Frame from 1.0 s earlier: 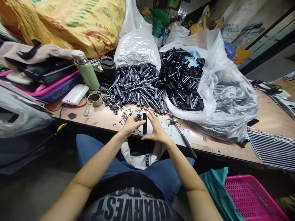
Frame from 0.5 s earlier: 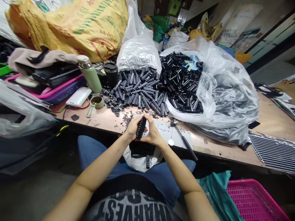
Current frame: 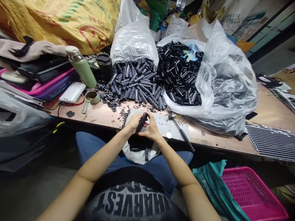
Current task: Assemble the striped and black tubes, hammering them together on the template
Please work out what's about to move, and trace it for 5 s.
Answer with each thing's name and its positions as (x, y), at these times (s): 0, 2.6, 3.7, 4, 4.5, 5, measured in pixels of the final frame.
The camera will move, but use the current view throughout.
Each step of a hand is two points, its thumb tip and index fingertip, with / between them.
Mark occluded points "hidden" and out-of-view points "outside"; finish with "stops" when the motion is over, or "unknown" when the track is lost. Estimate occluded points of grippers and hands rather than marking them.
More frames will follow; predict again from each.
striped tube: hidden hidden hidden hidden (122, 88) (133, 104)
left hand: (145, 113)/(147, 116) (126, 157)/(125, 159) (125, 97)/(116, 89) (124, 89)/(121, 85) (125, 91)/(123, 86) (141, 103)/(139, 104)
right hand: (138, 132)/(146, 113) (138, 144)/(139, 140) (148, 164)/(147, 161) (145, 166)/(142, 158) (174, 96)/(173, 97) (144, 104)/(143, 106)

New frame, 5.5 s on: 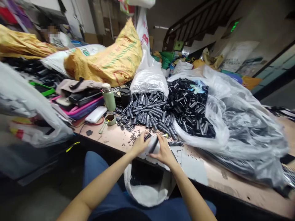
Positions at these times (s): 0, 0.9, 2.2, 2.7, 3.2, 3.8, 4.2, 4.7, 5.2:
hammer with black handle: (172, 155) (172, 155) (172, 155) (172, 155) (172, 155) (172, 159) (160, 159) (171, 153) (179, 161)
striped tube: (147, 137) (148, 139) (150, 151) (150, 153) (155, 150) (152, 149) (147, 149) hidden hidden
black tube: (153, 145) (160, 154) (153, 151) (153, 153) (157, 149) (157, 149) (149, 148) hidden hidden
left hand: (150, 139)/(150, 134) (148, 133)/(150, 133) (154, 139)/(156, 142) (156, 141)/(157, 147) (153, 153)/(158, 149) (156, 157)/(159, 148) (157, 156)/(160, 148) (147, 118)/(145, 113) (148, 119)/(148, 115)
right hand: (150, 154)/(156, 134) (158, 159)/(162, 143) (148, 165)/(157, 138) (148, 165)/(155, 141) (162, 156)/(167, 148) (174, 170)/(171, 172) (164, 168)/(163, 170) (173, 158)/(175, 158) (171, 121)/(174, 120)

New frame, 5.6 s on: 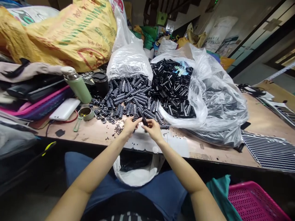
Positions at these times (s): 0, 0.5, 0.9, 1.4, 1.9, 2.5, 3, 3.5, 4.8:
hammer with black handle: (165, 145) (165, 145) (165, 145) (165, 145) (165, 145) (165, 145) (155, 142) (141, 142) (164, 141)
striped tube: (136, 118) (136, 129) (134, 135) (138, 141) (138, 141) (144, 132) (141, 135) (134, 137) hidden
black tube: (144, 120) (141, 137) (145, 135) (140, 140) (140, 140) (146, 131) (144, 134) (135, 136) hidden
left hand: (142, 118)/(138, 120) (142, 134)/(137, 135) (138, 126)/(140, 126) (142, 128)/(144, 129) unknown
right hand: (144, 124)/(147, 119) (140, 148)/(138, 123) (143, 147)/(146, 123) (133, 156)/(143, 126) (135, 152)/(143, 128) (147, 139)/(151, 129) (158, 143)/(158, 150) (144, 142)/(146, 147) (159, 111)/(160, 105)

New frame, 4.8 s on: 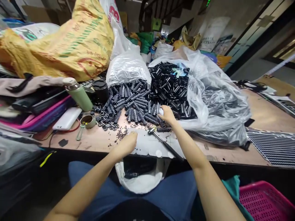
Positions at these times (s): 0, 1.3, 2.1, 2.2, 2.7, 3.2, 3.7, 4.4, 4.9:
hammer with black handle: (166, 144) (166, 144) (162, 143) (162, 142) (165, 143) (149, 152) (161, 147) (168, 154) (168, 154)
striped tube: hidden (141, 147) (147, 142) (147, 141) (145, 141) (139, 144) (149, 154) hidden hidden
black tube: hidden (143, 145) (149, 141) (149, 140) (148, 140) (140, 143) (151, 154) hidden hidden
striped tube: hidden hidden hidden hidden hidden hidden hidden (130, 115) (133, 136)
left hand: (132, 139)/(135, 139) (145, 132)/(146, 137) (143, 145)/(149, 140) (142, 144)/(148, 139) (141, 144)/(146, 139) (152, 155)/(149, 140) (146, 147)/(147, 140) (132, 116)/(132, 112) (138, 127)/(136, 128)
right hand: (159, 115)/(160, 109) (140, 159)/(143, 132) (162, 146)/(167, 141) (165, 144)/(169, 143) (168, 151)/(167, 155) (154, 159)/(155, 162) (164, 148)/(167, 152) (175, 113)/(174, 113) (174, 115)/(175, 115)

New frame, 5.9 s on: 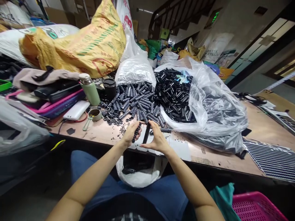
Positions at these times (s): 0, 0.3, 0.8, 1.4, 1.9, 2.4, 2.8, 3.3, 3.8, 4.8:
hammer with black handle: (168, 147) (168, 147) (168, 147) (168, 147) (160, 146) (154, 134) (141, 142) (157, 139) (172, 141) (172, 141)
striped tube: (136, 133) (138, 136) (142, 139) (147, 137) (145, 137) (138, 137) (138, 138) hidden hidden hidden
black tube: (147, 133) (141, 135) (143, 137) (149, 137) (147, 136) (139, 136) (139, 137) hidden hidden hidden
striped tube: hidden hidden hidden hidden hidden hidden hidden hidden (132, 122) (137, 128)
left hand: (141, 122)/(144, 122) (142, 123)/(145, 125) (145, 125)/(147, 131) (145, 140)/(149, 137) (142, 141)/(147, 136) (153, 148)/(148, 132) (148, 142)/(148, 131) (131, 115)/(130, 111) (137, 121)/(136, 119) (144, 130)/(142, 131)
right hand: (141, 144)/(149, 119) (136, 150)/(144, 122) (140, 147)/(145, 126) (155, 143)/(160, 136) (163, 152)/(163, 156) (160, 145)/(158, 147) (147, 149)/(148, 152) (162, 141)/(164, 142) (171, 117)/(173, 117) (151, 143)/(151, 135)

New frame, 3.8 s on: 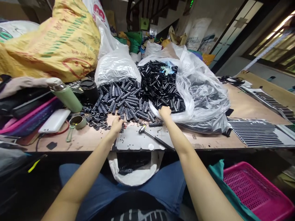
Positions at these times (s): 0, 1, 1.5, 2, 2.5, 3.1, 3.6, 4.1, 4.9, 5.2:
hammer with black handle: (157, 139) (157, 139) (157, 139) (157, 139) (157, 139) (157, 139) (157, 133) (159, 132) (144, 136) (135, 142)
striped tube: (121, 123) (126, 127) (129, 134) (129, 137) (131, 141) (131, 140) (138, 137) (138, 136) (130, 139) (130, 139)
black tube: hidden (134, 132) (136, 133) (137, 137) (134, 139) (134, 139) (140, 136) (139, 135) (131, 138) (131, 138)
left hand: (125, 120)/(124, 118) (134, 128)/(132, 130) (136, 129)/(135, 130) (133, 127)/(136, 126) (134, 126)/(136, 130) (136, 128)/(138, 131) (135, 139)/(141, 135) (134, 138)/(139, 134) (144, 146)/(141, 134) (142, 143)/(142, 133)
right hand: (160, 110)/(163, 110) (143, 140)/(142, 132) (137, 143)/(137, 123) (137, 147)/(138, 124) (132, 151)/(134, 126) (130, 151)/(135, 127) (155, 134)/(156, 130) (157, 131)/(161, 132) (149, 143)/(149, 149) (142, 147)/(144, 152)

